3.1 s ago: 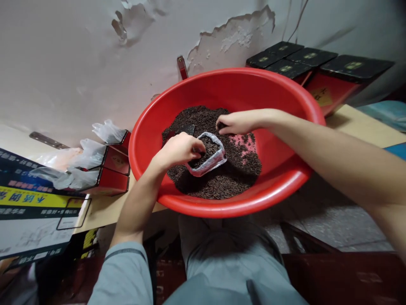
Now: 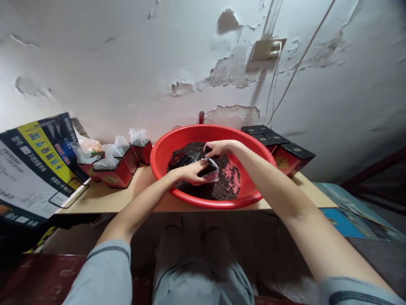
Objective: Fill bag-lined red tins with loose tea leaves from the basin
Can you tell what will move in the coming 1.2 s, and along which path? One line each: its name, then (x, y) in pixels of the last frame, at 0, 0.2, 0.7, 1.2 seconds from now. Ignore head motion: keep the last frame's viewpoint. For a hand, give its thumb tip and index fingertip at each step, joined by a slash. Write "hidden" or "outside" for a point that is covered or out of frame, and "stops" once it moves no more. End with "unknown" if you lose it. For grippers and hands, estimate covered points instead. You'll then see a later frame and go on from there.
left hand: (204, 181)/(210, 164) (193, 172)/(205, 165) (200, 181)/(199, 161) (197, 176)/(194, 153)
right hand: (204, 159)/(203, 154) (201, 161)/(198, 157) (207, 172)/(202, 173) (207, 183)/(195, 165)

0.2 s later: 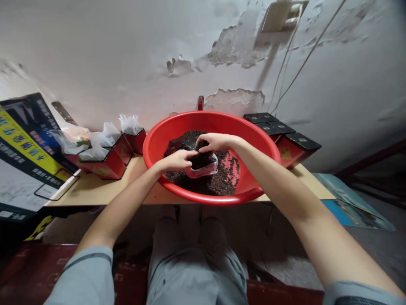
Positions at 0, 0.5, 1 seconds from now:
left hand: (189, 164)/(203, 157) (197, 174)/(197, 152) (194, 169)/(191, 143)
right hand: (199, 152)/(195, 148) (204, 164)/(199, 165) (204, 176)/(192, 157)

